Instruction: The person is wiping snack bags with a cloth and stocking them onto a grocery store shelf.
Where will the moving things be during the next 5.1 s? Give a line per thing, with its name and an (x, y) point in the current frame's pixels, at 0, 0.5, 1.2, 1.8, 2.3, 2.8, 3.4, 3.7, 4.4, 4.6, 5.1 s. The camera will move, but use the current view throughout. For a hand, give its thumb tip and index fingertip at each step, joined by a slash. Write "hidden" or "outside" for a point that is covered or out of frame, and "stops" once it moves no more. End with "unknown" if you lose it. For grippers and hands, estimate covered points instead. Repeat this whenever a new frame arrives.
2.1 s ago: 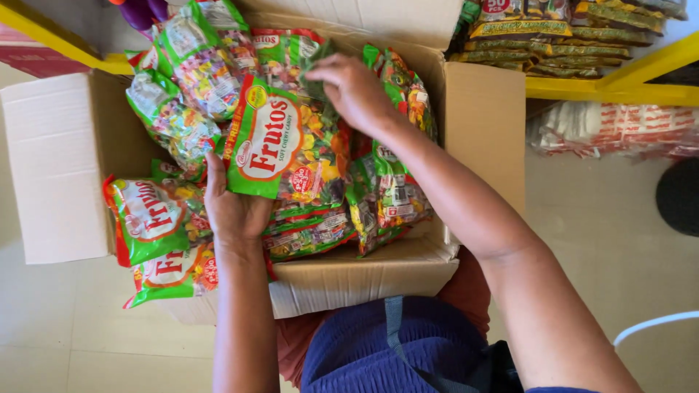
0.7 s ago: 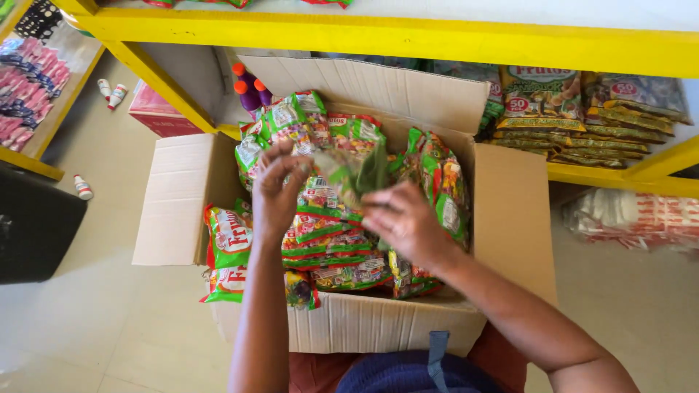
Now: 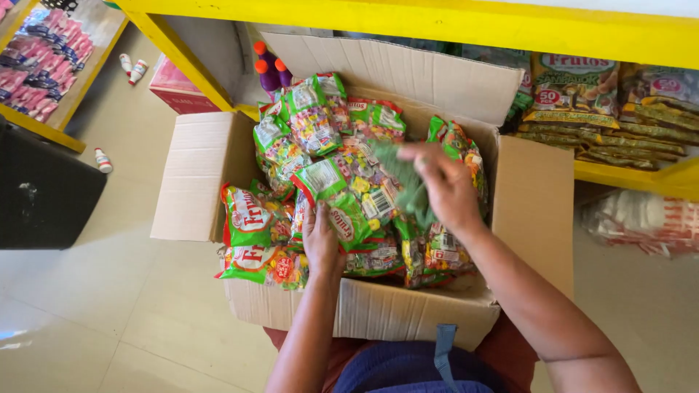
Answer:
green Frutos candy bag: (349, 196) (340, 204) (352, 201) (351, 195) (347, 206) (368, 185) (367, 166) (374, 149) (371, 181) (377, 184) (377, 186)
dark green cloth: (404, 180) (335, 140) (368, 143) (322, 173) (335, 142) (419, 153) (417, 132) (343, 148) (379, 169) (383, 176) (393, 186)
left hand: (321, 207)/(321, 195) (321, 210)/(320, 197) (321, 213)/(322, 205) (318, 213)/(320, 201) (319, 209)/(315, 196) (350, 149)/(361, 138) (329, 144)/(342, 142) (325, 145)/(345, 140) (363, 158)/(337, 112) (369, 161)/(354, 114) (372, 167)/(363, 120)
right hand: (411, 171)/(398, 168) (346, 176)/(336, 154) (378, 167)/(371, 151) (343, 206)/(328, 191) (349, 162)/(342, 165) (378, 139)/(370, 133) (426, 97)/(408, 102) (348, 166)/(337, 127) (376, 145)/(366, 145) (373, 160)/(365, 158) (365, 169)/(357, 162)

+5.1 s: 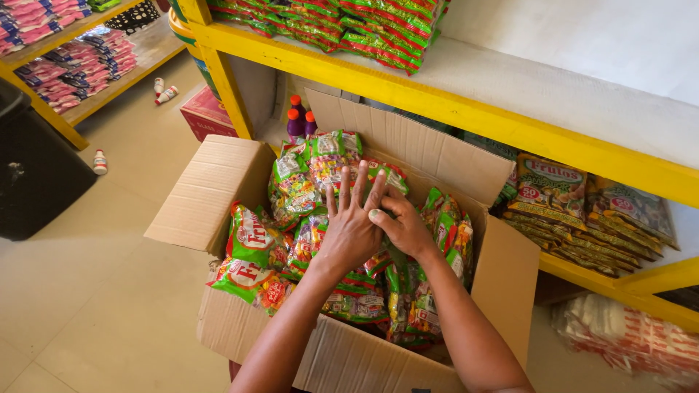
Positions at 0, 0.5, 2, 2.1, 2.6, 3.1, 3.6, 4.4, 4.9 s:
green Frutos candy bag: (380, 231) (379, 220) (379, 230) (380, 231) (376, 229) (352, 231) (347, 236) (370, 199) (368, 235)
dark green cloth: (393, 235) (425, 188) (411, 176) (414, 176) (419, 174) (377, 181) (358, 189) (422, 192) (451, 185)
left hand: (379, 214)/(381, 172) (359, 196)/(334, 184) (365, 186)/(358, 168) (386, 193)/(369, 177) (383, 197)/(376, 194) (323, 196)/(315, 206) (310, 212)/(309, 218) (367, 166)/(353, 167) (334, 251)/(355, 241)
right hand: (373, 214)/(367, 207) (438, 180)/(432, 159) (400, 193)/(398, 181) (401, 193)/(398, 183) (401, 190)/(399, 183) (357, 220)/(349, 204) (337, 228)/(334, 209) (412, 197)/(412, 184) (444, 188)/(440, 175)

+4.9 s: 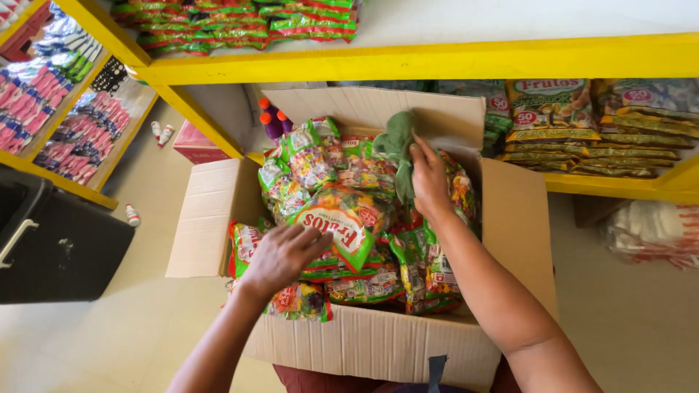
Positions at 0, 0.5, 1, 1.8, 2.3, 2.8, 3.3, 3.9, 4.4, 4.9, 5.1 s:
green Frutos candy bag: (341, 224) (327, 244) (328, 248) (306, 233) (341, 269) (342, 197) (342, 178) (338, 171) (339, 179) (339, 193) (341, 189)
dark green cloth: (398, 151) (331, 191) (312, 191) (392, 216) (394, 242) stops
left hand: (313, 250)/(330, 234) (303, 284)/(315, 262) (305, 287)/(315, 265) (287, 244)/(288, 232) (281, 261)/(300, 254) (275, 214)/(303, 184) (298, 185)/(297, 162) (296, 165)/(304, 157) (297, 160)/(307, 155) (299, 176)/(303, 174) (295, 171)/(298, 167)
right hand: (411, 149)/(405, 136) (351, 201)/(342, 190) (331, 203)/(324, 195) (387, 214)/(377, 184) (384, 214)/(348, 196) (389, 155)/(379, 148) (369, 137)/(367, 131) (368, 152)/(365, 149) (368, 140)/(363, 142) (371, 162)/(364, 157) (375, 154)/(371, 142)

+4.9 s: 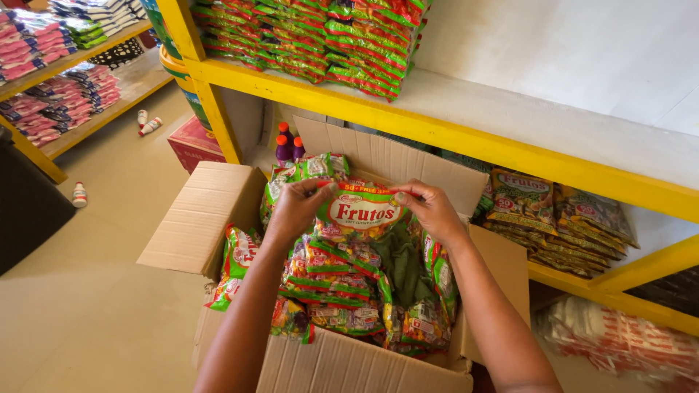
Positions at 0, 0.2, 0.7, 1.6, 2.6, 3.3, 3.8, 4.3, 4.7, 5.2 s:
green Frutos candy bag: (362, 213) (363, 210) (366, 214) (364, 213) (355, 209) (353, 207) (348, 149) outside outside outside
left hand: (335, 186)/(334, 187) (331, 181)/(331, 179) (341, 200)/(344, 187) (338, 195)/(337, 193) (337, 188)/(335, 191) (328, 181)/(320, 173) (301, 110)/(298, 105) outside outside outside
right hand: (397, 194)/(390, 189) (401, 189)/(400, 179) (402, 188)/(397, 186) (399, 198)/(394, 194) (376, 192)/(378, 178) (375, 200)/(378, 194) (373, 118)/(373, 123) outside outside outside

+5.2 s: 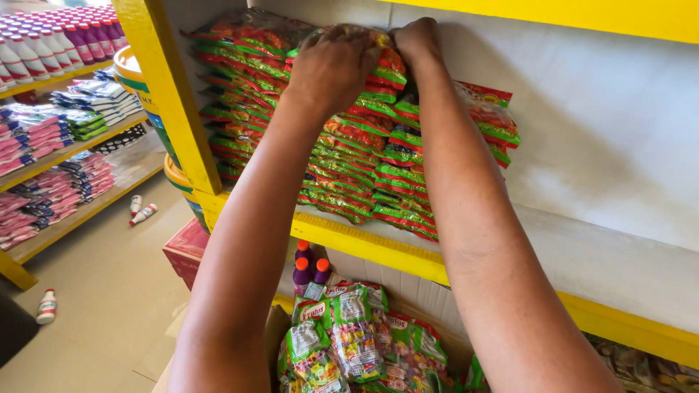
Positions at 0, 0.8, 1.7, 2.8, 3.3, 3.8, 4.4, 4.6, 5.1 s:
green Frutos candy bag: (366, 60) (379, 66) (351, 78) (368, 108) hidden hidden hidden hidden hidden
dark green cloth: outside outside outside outside outside (420, 383) (456, 347) (461, 353) (476, 354)
left hand: (373, 49)/(370, 40) (370, 45)/(357, 49) (322, 34)/(317, 31) (276, 368)/(269, 327) outside outside outside outside outside
right hand: (394, 30)/(404, 34) (395, 43)/(407, 43) (345, 51)/(348, 52) (405, 335)/(394, 312) outside outside (524, 388)/(513, 370) (529, 392)/(517, 370) outside/(508, 377)

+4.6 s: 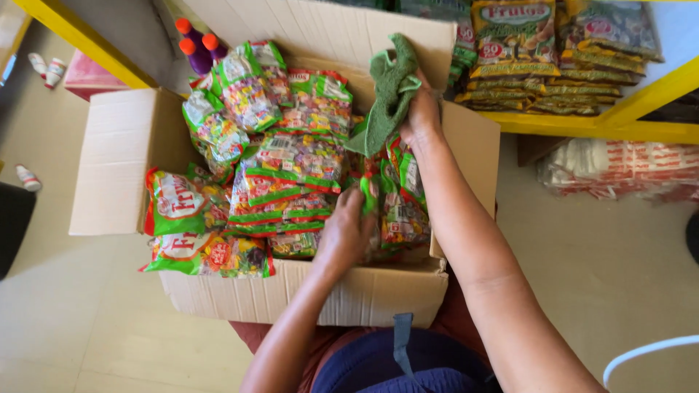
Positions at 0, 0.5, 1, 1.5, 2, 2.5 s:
dark green cloth: (388, 96) (401, 92) (290, 122) (246, 153) (246, 115) (253, 147)
green Frutos candy bag: (369, 210) (290, 152) (273, 163) (280, 151) (271, 164) (271, 162)
left hand: (369, 213)/(359, 196) (248, 150)/(256, 143) (225, 151)/(254, 131) (209, 150)/(245, 128) (210, 151)/(241, 133) (198, 151)/(246, 132)
right hand: (404, 69)/(394, 55) (410, 73)/(389, 67) (301, 132)/(290, 115) (237, 149)/(225, 129) (253, 114)/(231, 100) (254, 172)/(233, 146)

